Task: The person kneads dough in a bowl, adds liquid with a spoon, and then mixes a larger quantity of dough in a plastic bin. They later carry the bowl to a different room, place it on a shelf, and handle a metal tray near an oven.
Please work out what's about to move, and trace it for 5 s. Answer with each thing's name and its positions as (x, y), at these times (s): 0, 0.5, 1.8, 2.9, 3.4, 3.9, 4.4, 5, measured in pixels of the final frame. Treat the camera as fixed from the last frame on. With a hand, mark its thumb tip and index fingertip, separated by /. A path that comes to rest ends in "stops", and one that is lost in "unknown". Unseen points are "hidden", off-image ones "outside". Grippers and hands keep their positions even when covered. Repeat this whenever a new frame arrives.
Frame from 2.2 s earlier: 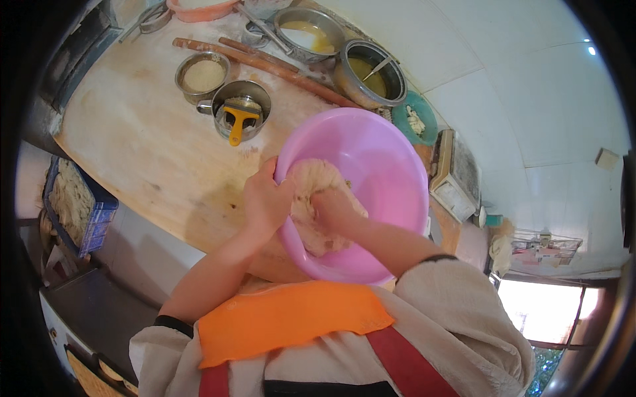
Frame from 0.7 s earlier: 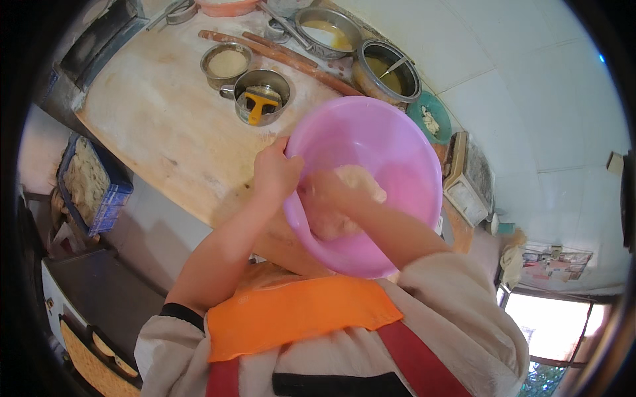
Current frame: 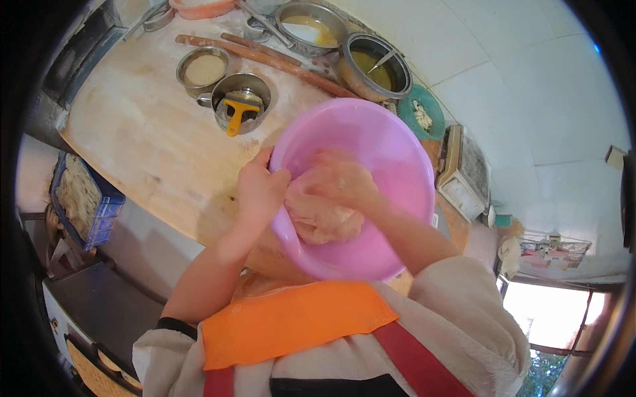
ball of dough: (323, 206) (329, 204) (330, 197) (334, 205) (327, 198) (324, 198) stops
left hand: (280, 170)/(280, 150) (283, 175)/(282, 154) (283, 165)/(282, 149) (285, 165)/(286, 150) (286, 161)/(287, 146) (289, 164)/(291, 151) (292, 163)/(291, 148) (290, 215)/(277, 189)
right hand: (316, 185)/(317, 171) (360, 218)/(361, 214) (341, 164)/(351, 144) (342, 210)/(346, 180) (337, 173)/(348, 155) (350, 174)/(350, 185) (352, 172)/(346, 179) (316, 166)/(327, 147)

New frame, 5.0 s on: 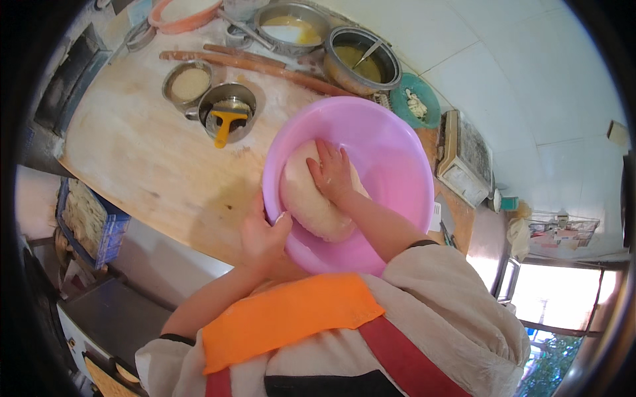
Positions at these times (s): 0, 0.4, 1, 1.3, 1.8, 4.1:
purple plastic bowl: (348, 185) (351, 186) (339, 193) (341, 197) (337, 195) hidden
ball of dough: (320, 191) (321, 185) (318, 197) (315, 196) (310, 202) hidden
left hand: (286, 216)/(271, 191) (291, 212)/(275, 185) (272, 188)/(249, 152) (272, 184)/(247, 152) (270, 187)/(245, 156) (80, 244)/(82, 251)
right hand: (311, 164)/(320, 144) (355, 202)/(356, 198) (290, 199)/(287, 173) (338, 180)/(345, 175) (308, 191)/(315, 164) (80, 215)/(81, 197)

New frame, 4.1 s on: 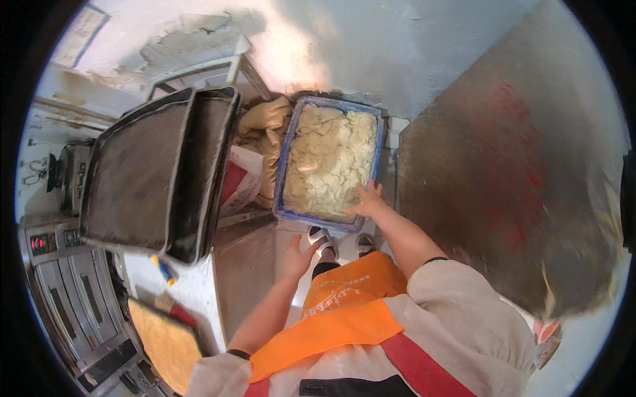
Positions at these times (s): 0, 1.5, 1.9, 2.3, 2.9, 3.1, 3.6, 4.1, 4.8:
left hand: (315, 247)/(299, 234) (317, 173)/(311, 169) (319, 171)/(312, 169) (321, 166)/(314, 160) (287, 185)/(277, 170) (287, 186)/(277, 171) (289, 185)/(281, 171) (290, 186)/(282, 170) (325, 158)/(329, 163)
right hand: (344, 214)/(358, 185) (336, 177)/(335, 165) (337, 189)/(336, 185) (327, 177)/(328, 173) (345, 197)/(341, 186) (341, 190)/(339, 187) (334, 180)/(334, 179) (321, 179)/(326, 180) (331, 150)/(327, 165)

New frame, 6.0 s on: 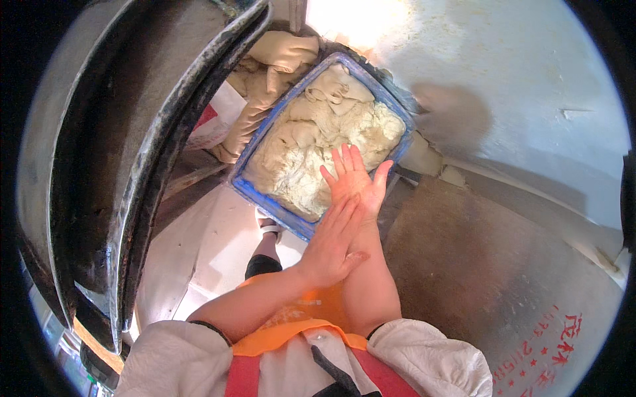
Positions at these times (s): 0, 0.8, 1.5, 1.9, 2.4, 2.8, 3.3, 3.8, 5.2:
left hand: (364, 242)/(358, 201) (276, 184)/(265, 151) (310, 200)/(300, 183) (285, 151)/(305, 142) (358, 396)/(368, 365) outside outside outside outside
right hand: (387, 165)/(346, 147) (307, 202)/(314, 177) (328, 181)/(315, 179) (308, 351)/(321, 275) (352, 362)/(352, 357) outside outside outside outside

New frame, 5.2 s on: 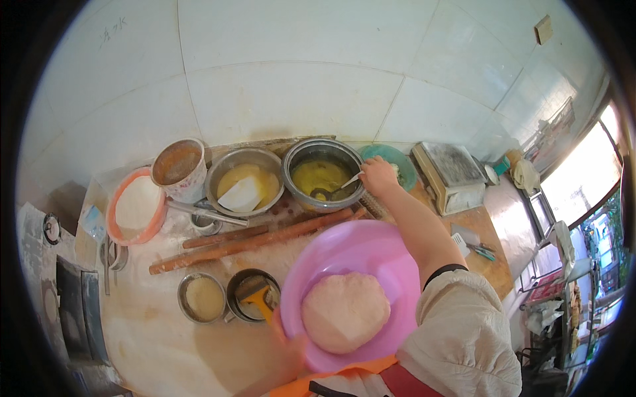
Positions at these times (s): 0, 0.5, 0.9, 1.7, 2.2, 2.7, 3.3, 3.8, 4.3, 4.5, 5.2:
purple plastic bowl: (354, 296) (360, 300) (369, 302) (365, 307) (370, 304) (409, 319) (482, 373) outside outside outside hidden
ball of dough: (345, 312) (345, 312) (345, 312) (345, 312) (345, 312) (376, 330) (470, 376) (486, 395) outside outside hidden
metal ladle: (341, 187) (346, 178) (375, 178) (386, 289) (358, 176) hidden hidden hidden hidden hidden hidden
left hand: (303, 336)/(287, 301) (300, 334)/(284, 301) (300, 332)/(283, 299) (291, 321)/(282, 293) (292, 324)/(279, 292) (358, 333)/(354, 303) (492, 368)/(491, 367) (520, 378)/(515, 381) outside outside unknown
right hand: (362, 177)/(365, 169) (360, 188)/(362, 186) (404, 184)/(406, 183) (431, 289)/(431, 288) (378, 186)/(377, 187) (407, 239)/(406, 242) (519, 347)/(511, 348) outside unknown

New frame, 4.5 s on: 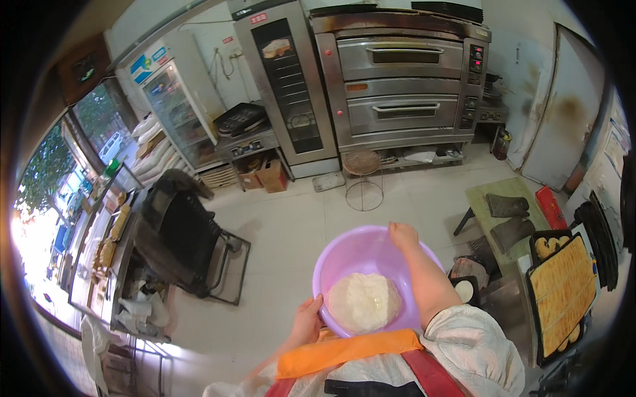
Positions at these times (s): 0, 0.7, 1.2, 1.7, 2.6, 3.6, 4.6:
purple plastic bowl: (376, 281) (450, 195) (464, 146) (494, 142) (547, 145) (589, 172) (617, 231)
ball of dough: (364, 303) (439, 216) (455, 165) (481, 154) (537, 152) (581, 176) (612, 232)
left hand: (318, 295)/(328, 296) (421, 160)/(424, 170) (441, 117)/(445, 125) (478, 115)/(480, 121) (540, 123)/(539, 127) (588, 154)/(586, 156) (623, 217)/(621, 219)
right hand: (393, 224)/(393, 230) (486, 188)/(488, 198) (493, 148)/(494, 152) (522, 154)/(520, 162) (566, 162)/(564, 168) (599, 194)/(598, 199) (617, 252)/(613, 255)

